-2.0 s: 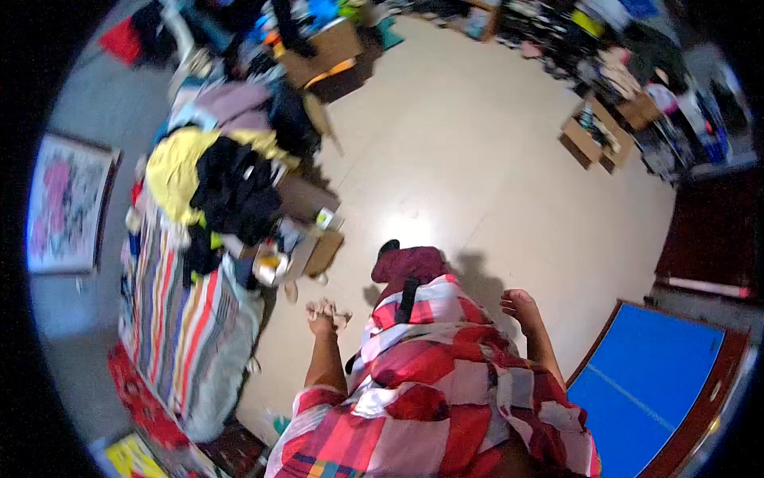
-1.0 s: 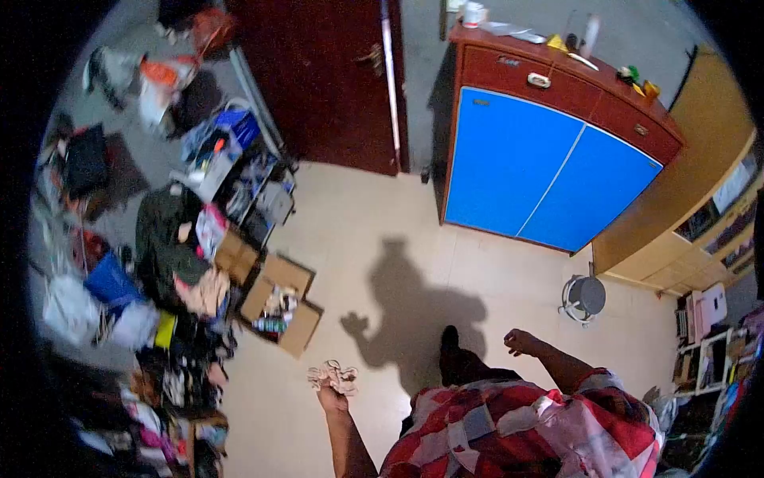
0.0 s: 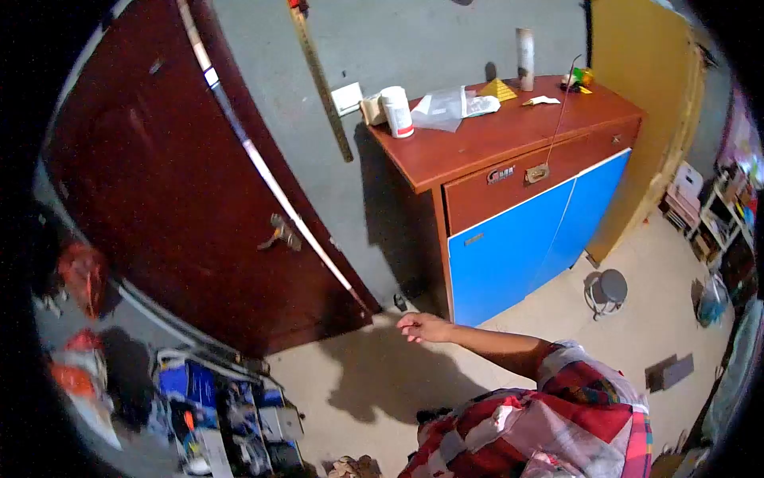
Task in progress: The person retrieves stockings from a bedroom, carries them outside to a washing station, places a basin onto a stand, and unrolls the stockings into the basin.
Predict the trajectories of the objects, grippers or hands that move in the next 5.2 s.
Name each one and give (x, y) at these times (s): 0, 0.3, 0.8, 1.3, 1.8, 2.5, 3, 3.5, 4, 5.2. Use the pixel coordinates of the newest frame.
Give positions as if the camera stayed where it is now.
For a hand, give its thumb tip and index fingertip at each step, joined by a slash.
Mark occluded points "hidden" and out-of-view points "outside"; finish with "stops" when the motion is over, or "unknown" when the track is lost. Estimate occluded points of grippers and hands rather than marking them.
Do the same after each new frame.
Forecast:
bundle of beige stockings: (353, 467) (304, 397) (288, 367) (290, 298) (284, 251) (265, 353) hidden hidden hidden hidden
dark red wooden door: (179, 203) (179, 203) (183, 169) (191, 151) (164, 186) (150, 308) (141, 330) (143, 329) (148, 320) (163, 274)
left hand: (357, 440)/(363, 436) (297, 394)/(304, 391) (293, 353)/(301, 359) (289, 287)/(285, 285) (291, 241)/(292, 241) (260, 346)/(244, 349) (249, 343)/(247, 348) (232, 313)/(232, 317) (225, 291)/(226, 295) (243, 241)/(244, 245)
right hand: (405, 330)/(399, 327) (348, 293)/(345, 291) (274, 224)/(282, 195) (282, 226)/(278, 214) (325, 124)/(340, 108) (283, 232)/(276, 228) (251, 263)/(246, 262) (259, 254)/(260, 256) (242, 236)/(243, 237) (281, 204)/(283, 205)

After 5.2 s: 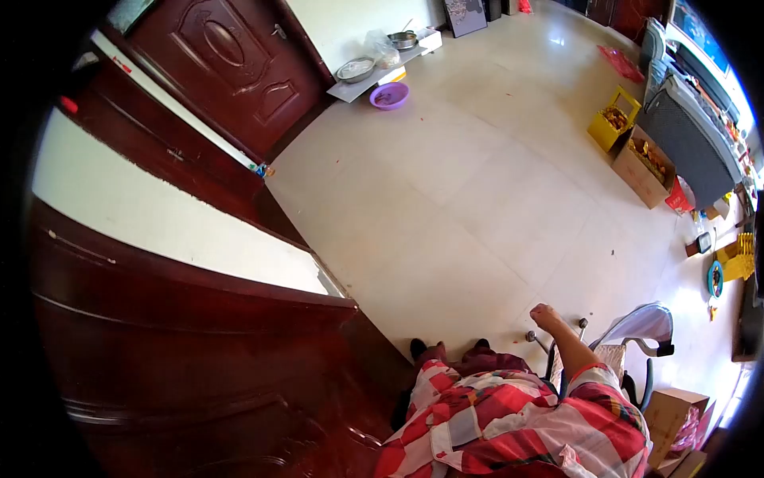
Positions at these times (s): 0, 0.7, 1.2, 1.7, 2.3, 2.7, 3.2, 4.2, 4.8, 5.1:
bundle of beige stockings: hidden hidden hidden (443, 234) (607, 162) (586, 173) (692, 178) (707, 236) hidden (751, 311)
dark red wooden door: (191, 376) (197, 366) (255, 312) (255, 312) (255, 312) hidden hidden hidden hidden hidden
left hand: (382, 383)/(383, 378) (395, 367)/(396, 365) (396, 344)/(398, 344) (449, 212)/(448, 215) (609, 155)/(607, 153) (591, 164)/(587, 167) (696, 178)/(695, 177) (711, 229)/(707, 231) unknown
right hand: (530, 316)/(531, 314) (567, 321)/(566, 322) (617, 290)/(618, 282) (655, 308)/(660, 302) (660, 317)/(660, 316) (694, 283)/(692, 284) (684, 319)/(681, 320) (733, 354)/(731, 356) (727, 379)/(727, 378) (721, 408)/(719, 408)

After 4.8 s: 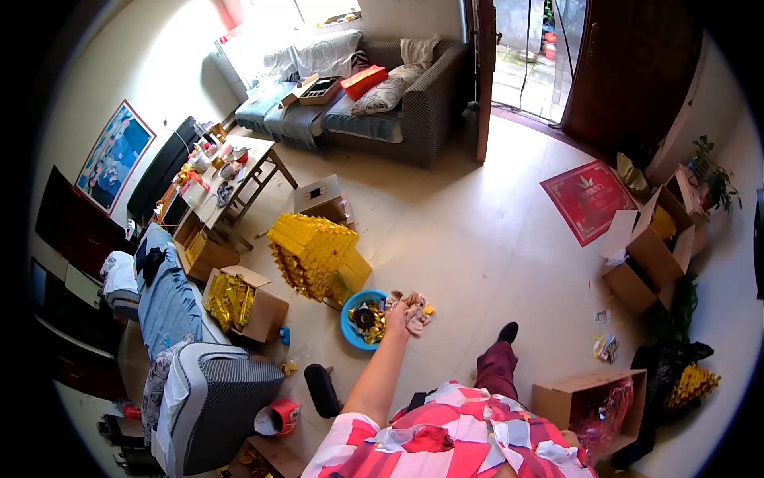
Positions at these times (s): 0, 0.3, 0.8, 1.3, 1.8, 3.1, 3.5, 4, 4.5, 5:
bundle of beige stockings: (412, 311) (420, 301) (432, 250) (503, 103) (515, 78) (516, 47) (508, 51) (515, 44) (531, 30) (512, 29)
black-edged mesh curtain panel: (552, 62) (552, 62) (552, 62) (552, 62) (552, 62) (560, 55) (571, 63) (581, 60) (602, 71) (614, 82)
black-edged mesh curtain panel: (511, 55) (511, 55) (511, 55) (511, 55) (511, 55) (511, 55) (511, 55) (511, 55) (483, 4) (465, 13)
left hand: (407, 302)/(410, 299) (418, 284)/(415, 286) (431, 239)/(427, 239) (503, 99)/(501, 98) (514, 77)/(515, 76) (516, 46)/(516, 47) (507, 49)/(506, 51) (514, 43)/(515, 44) (531, 28)/(530, 28) (511, 28)/(511, 28)
right hand: (556, 433)/(554, 435) (606, 343)/(604, 348) (579, 190)/(577, 191) (602, 213)/(602, 216) (573, 93)/(572, 95) (545, 74)/(549, 79) (551, 63)/(546, 65) (558, 55)/(558, 56) (571, 60)/(570, 63) (576, 68)/(576, 73)

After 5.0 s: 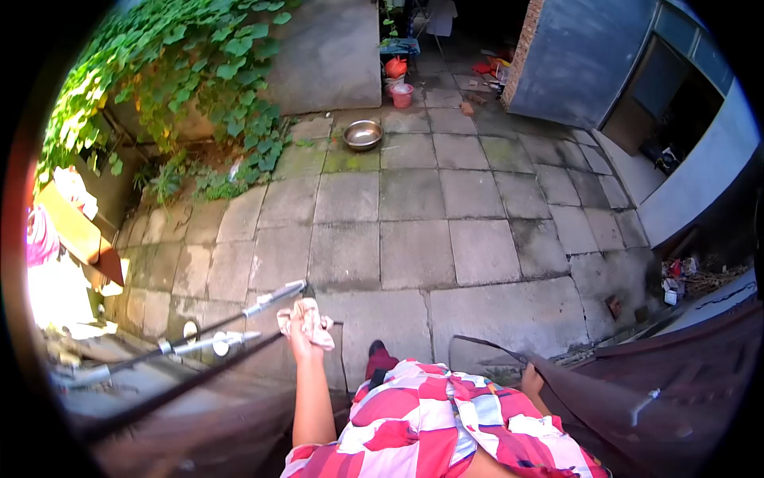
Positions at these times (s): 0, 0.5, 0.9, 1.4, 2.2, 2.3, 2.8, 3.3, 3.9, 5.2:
bundle of beige stockings: (307, 323) (346, 194) (380, 139) (381, 93) (413, 58) (415, 52) (435, 35) (431, 27) (456, 13) (475, 9)
black-edged mesh curtain panel: (621, 400) (622, 347) hidden hidden hidden hidden hidden hidden hidden hidden
left hand: (301, 317)/(301, 307) (346, 190)/(347, 184) (377, 134)/(376, 134) (379, 89)/(379, 90) (411, 55)/(412, 57) (414, 50)/(414, 52) (434, 33)/(435, 34) (430, 25)/(430, 27) (455, 12)/(457, 13) (475, 8)/(476, 10)
right hand: (534, 363)/(531, 368) (530, 332)/(520, 337) (528, 213)/(527, 215) (486, 167)/(486, 171) (476, 62)/(475, 63) (476, 65)/(475, 67) (489, 89)/(489, 90) (469, 35)/(469, 37) (486, 55)/(486, 55) (479, 8)/(479, 9)

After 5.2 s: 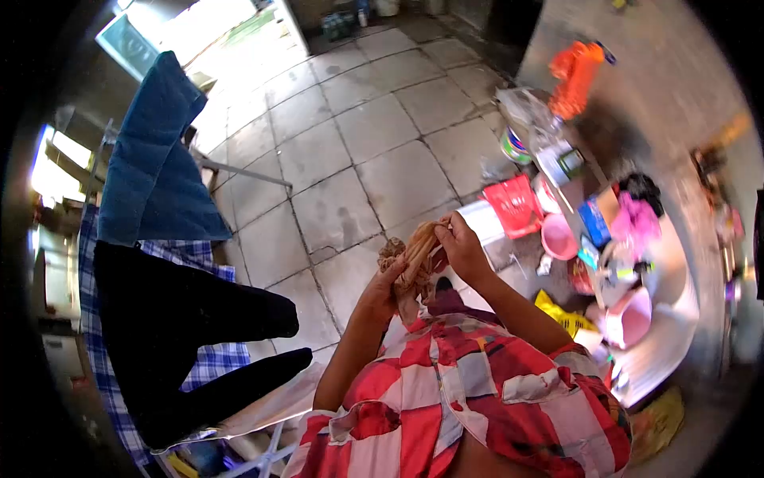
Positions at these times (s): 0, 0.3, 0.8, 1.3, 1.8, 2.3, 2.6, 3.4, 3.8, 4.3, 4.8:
bundle of beige stockings: (406, 263) (358, 174) (296, 73) (272, 39) (237, 35) (225, 32) (221, 25) (212, 21) (213, 18) (200, 22) (192, 26)
left hand: (402, 254)/(418, 252) (342, 166)/(362, 161) (288, 71)/(299, 69) (268, 44)/(271, 44) (236, 34)/(237, 34) (225, 33)/(226, 33) (220, 24)/(222, 24) (213, 20)/(215, 20) (213, 17)/(215, 18) (198, 21)/(201, 21) (190, 26)/(194, 25)
right hand: (440, 225)/(440, 225) (374, 124)/(372, 123) (321, 41)/(317, 44) (277, 22)/(277, 27) (237, 31)/(237, 32) (231, 22)/(231, 25) (224, 20)/(225, 21) (215, 17)/(215, 17) (216, 13)/(217, 14) (207, 15)/(208, 17) (198, 19)/(198, 21)

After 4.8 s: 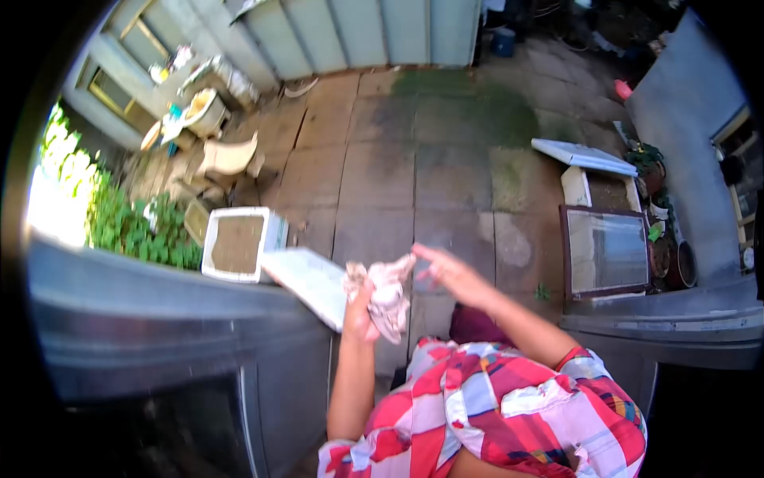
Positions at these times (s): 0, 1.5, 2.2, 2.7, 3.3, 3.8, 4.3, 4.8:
bundle of beige stockings: (382, 290) (298, 54) (266, 44) (235, 53) (220, 89) (220, 70) (210, 80) (183, 99)
beige stocking pair: hidden hidden hidden hidden (238, 17) outside outside outside
left hand: (365, 277)/(387, 263) (300, 49)/(301, 51) (256, 44)/(262, 43) (233, 49)/(235, 49) (213, 89)/(218, 89) (213, 71)/(216, 72) (204, 82)/(206, 83) (179, 98)/(181, 100)
right hand: (433, 267)/(419, 250) (297, 46)/(297, 47) (264, 25)/(263, 28) (236, 48)/(238, 48) (236, 9)/(236, 11) outside outside outside

